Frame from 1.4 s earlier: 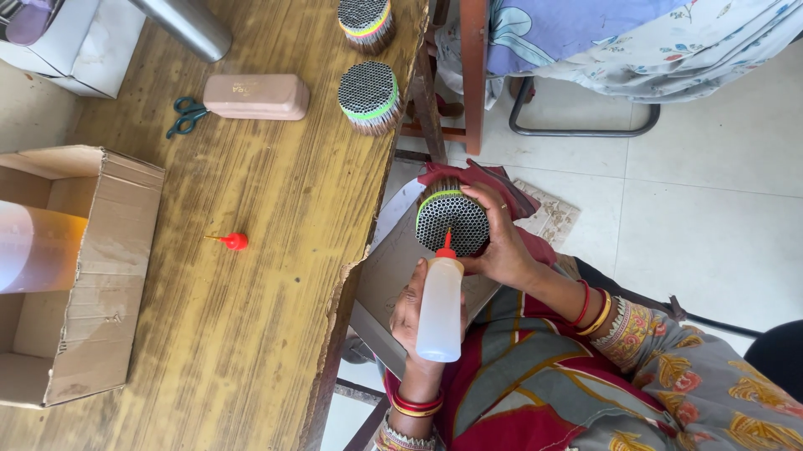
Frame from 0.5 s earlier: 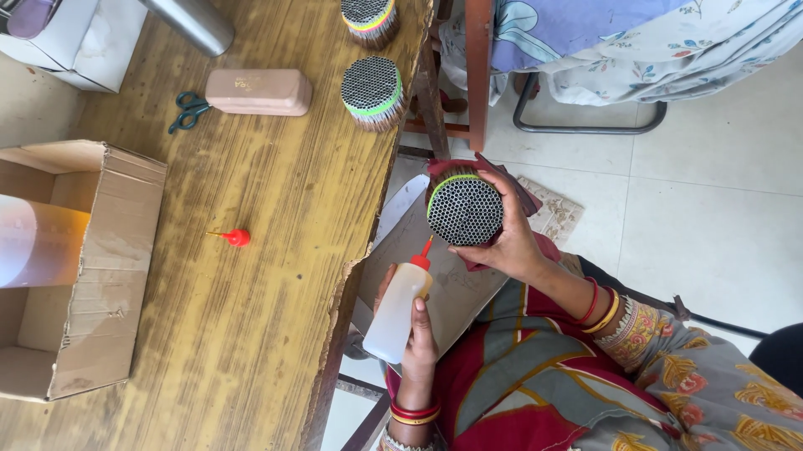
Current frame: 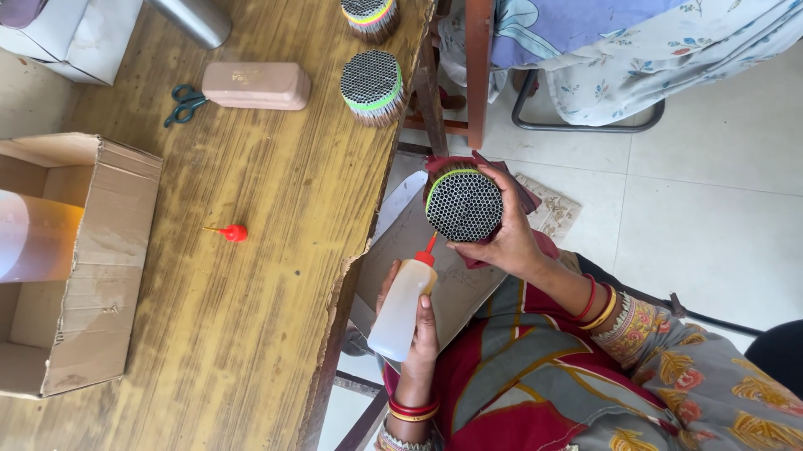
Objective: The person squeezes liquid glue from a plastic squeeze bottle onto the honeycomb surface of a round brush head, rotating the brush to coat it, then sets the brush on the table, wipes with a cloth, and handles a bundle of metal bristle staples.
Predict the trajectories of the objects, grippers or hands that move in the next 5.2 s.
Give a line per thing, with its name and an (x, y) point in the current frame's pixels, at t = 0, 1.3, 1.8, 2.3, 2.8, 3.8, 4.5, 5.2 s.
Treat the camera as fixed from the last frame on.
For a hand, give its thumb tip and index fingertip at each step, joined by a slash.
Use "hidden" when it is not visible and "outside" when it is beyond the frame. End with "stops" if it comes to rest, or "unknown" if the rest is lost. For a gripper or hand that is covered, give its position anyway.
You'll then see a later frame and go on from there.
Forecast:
plastic squeeze bottle with red nozzle: (403, 307) (440, 309) (443, 308) (454, 303) (409, 308) (407, 293) (397, 306) (408, 308)
round honeycomb bristle bundle with lime band: (463, 204) (459, 205) (455, 212) (453, 214) (460, 210) (451, 221) (459, 214) (459, 211)
maroon cloth: (517, 200) (515, 191) (514, 189) (515, 194) (516, 194) (503, 192) (515, 194) (515, 194)
left hand: (427, 295)/(400, 267) (460, 293)/(427, 267) (464, 290)/(428, 262) (458, 286)/(430, 256) (434, 296)/(405, 270) (425, 272)/(386, 250) (420, 294)/(397, 267) (431, 295)/(401, 266)
right hand: (450, 248)/(484, 167) (455, 247)/(482, 173) (451, 255)/(475, 182) (449, 255)/(473, 184) (453, 251)/(480, 177) (453, 257)/(469, 195) (454, 254)/(475, 181) (452, 250)/(477, 176)

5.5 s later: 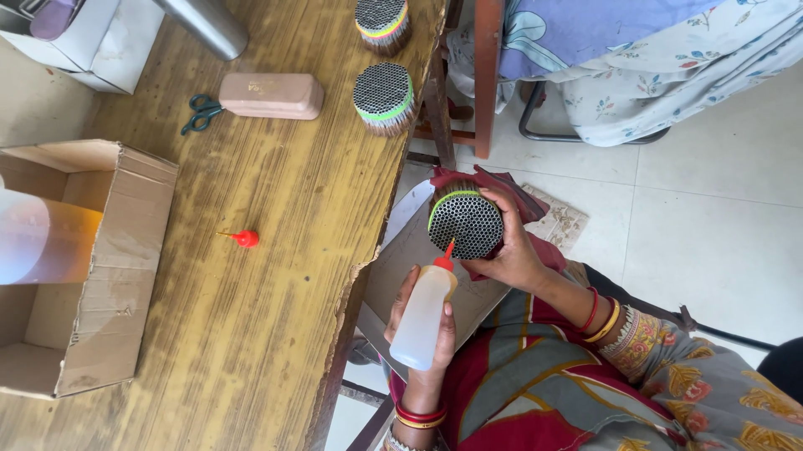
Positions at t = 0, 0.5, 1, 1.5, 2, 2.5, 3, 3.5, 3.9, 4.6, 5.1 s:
plastic squeeze bottle with red nozzle: (423, 313) (455, 309) (452, 313) (443, 310) (353, 303) (369, 309) (419, 309) (415, 312) (410, 310) (429, 311) (409, 309)
round honeycomb bristle bundle with lime band: (465, 222) (463, 222) (460, 225) (456, 229) (474, 212) (471, 213) (465, 220) (471, 215) (469, 212) (468, 216) (476, 209)
left hand: (448, 300)/(420, 271) (478, 294)/(447, 263) (472, 292)/(446, 272) (468, 291)/(439, 265) (344, 309)/(376, 276) (376, 313)/(395, 291) (443, 295)/(419, 272) (439, 300)/(410, 272) (433, 300)/(409, 270) (453, 298)/(428, 272) (430, 303)/(414, 270)
right hand: (461, 261)/(484, 192) (456, 263)/(472, 203) (453, 269)/(468, 208) (454, 270)/(466, 209) (460, 253)/(490, 178) stops

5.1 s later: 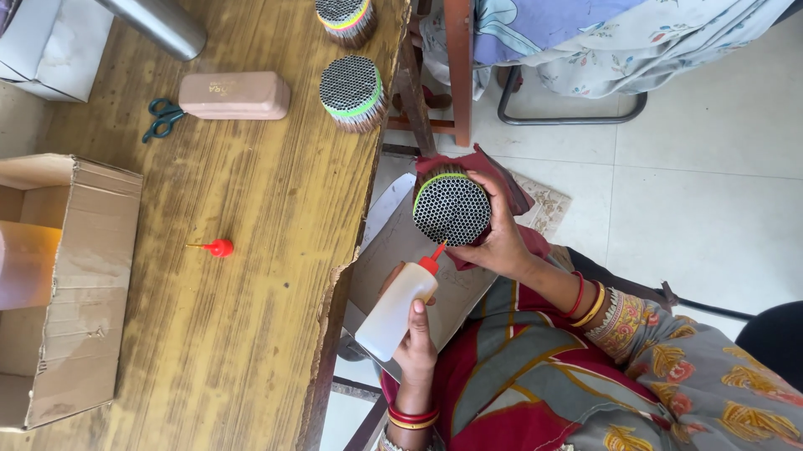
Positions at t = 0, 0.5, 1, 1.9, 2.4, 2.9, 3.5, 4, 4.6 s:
plastic squeeze bottle with red nozzle: (398, 308) (443, 313) (340, 305) (250, 301) (188, 355) (188, 355) (187, 329) (116, 369) (96, 367)
round honeycomb bristle bundle with lime band: (452, 208) (447, 213) (438, 216) (269, 192) (240, 199) stops
maroon cloth: (509, 197) (505, 184) (476, 260) (444, 202) (422, 207) (333, 225) (354, 308) (295, 132) (278, 215)
left hand: (418, 301)/(400, 268) (463, 295)/(436, 273) (332, 314)/(369, 280) (234, 321)/(259, 273) (242, 358)/(160, 382) (242, 336)/(140, 354) (230, 321)/(169, 305) (143, 343)/(110, 345) (143, 337)/(98, 348)
right hand: (445, 248)/(472, 174) (443, 252)/(468, 179) (443, 256)/(463, 169) (299, 210)/(284, 137) (319, 178)/(305, 163) (93, 148)/(72, 130) (141, 344)/(143, 315) outside (190, 241)/(164, 219)

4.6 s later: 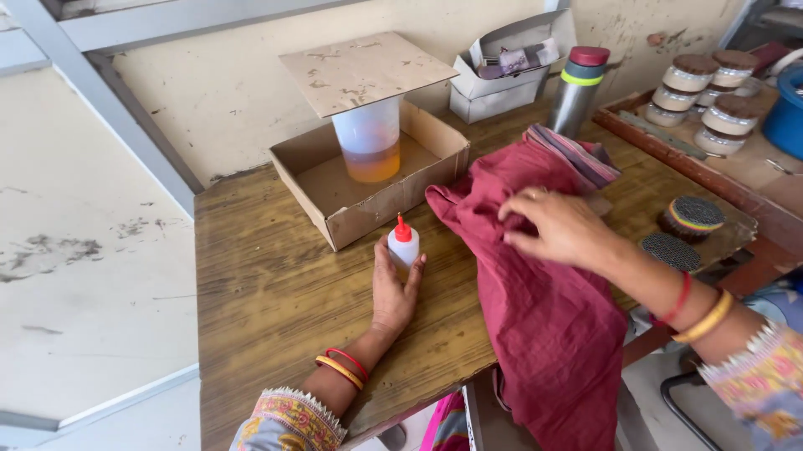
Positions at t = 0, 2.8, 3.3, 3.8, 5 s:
round honeycomb bristle bundle with green bands: (669, 254) (669, 254) (669, 254) (683, 245) (551, 404)
maroon cloth: (546, 276) (515, 159) stops

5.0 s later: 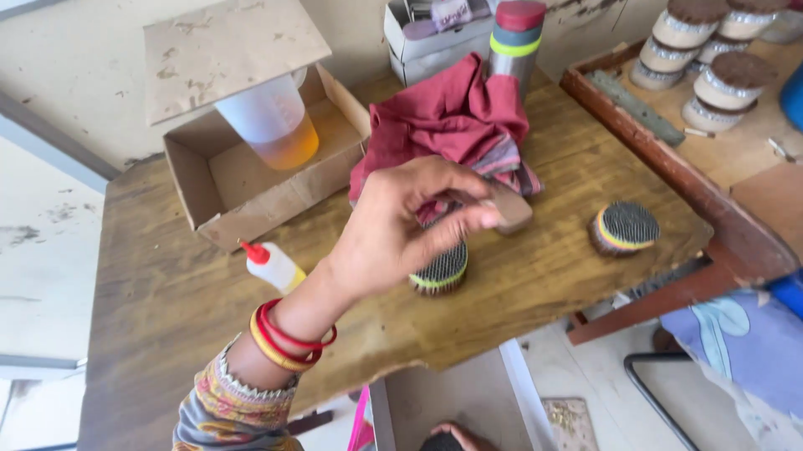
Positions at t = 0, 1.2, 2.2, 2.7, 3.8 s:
round honeycomb bristle bundle with green bands: (442, 442) (375, 375) (377, 350) (371, 360) (380, 369)
green rubber band: hidden hidden hidden (355, 358) (181, 414)
left hand: (482, 225)/(482, 193) (368, 412)/(362, 394) (359, 382)/(351, 381) (356, 380)/(361, 379) (200, 397)/(225, 419)
right hand: outside/(431, 441) (364, 408)/(364, 347) (383, 365)/(368, 325) (370, 390)/(355, 330) (371, 413)/(357, 337)

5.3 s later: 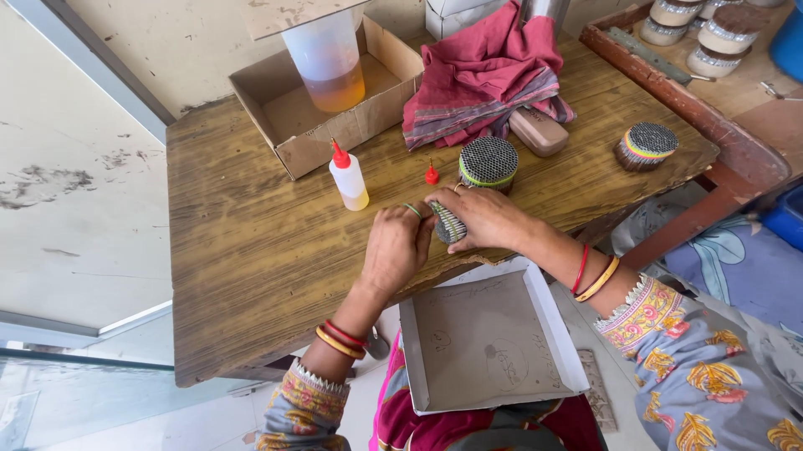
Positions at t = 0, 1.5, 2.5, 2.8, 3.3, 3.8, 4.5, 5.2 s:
round honeycomb bristle bundle with green bands: (450, 220) (448, 213) (454, 213) (453, 215) (453, 213) (453, 215) (452, 212) (459, 201)
green rubber band: (412, 209) (412, 219) (416, 220) (410, 215) hidden hidden (360, 249) (360, 249)
green rubber band: hidden (442, 212) (451, 209) (439, 211) (371, 217) (396, 225) stops
left hand: (434, 219)/(428, 216) (438, 231)/(432, 230) (447, 223)/(442, 223) (437, 219)/(437, 222) (367, 226)/(364, 225) (378, 234)/(357, 240) (410, 228)/(409, 222) (455, 253)/(452, 236)
right hand: (451, 253)/(433, 195) (453, 227)/(446, 184) (453, 238)/(446, 184) (450, 240)/(446, 182) (453, 242)/(436, 186) (455, 246)/(433, 182) (454, 229)/(443, 189) (451, 205)/(452, 186)

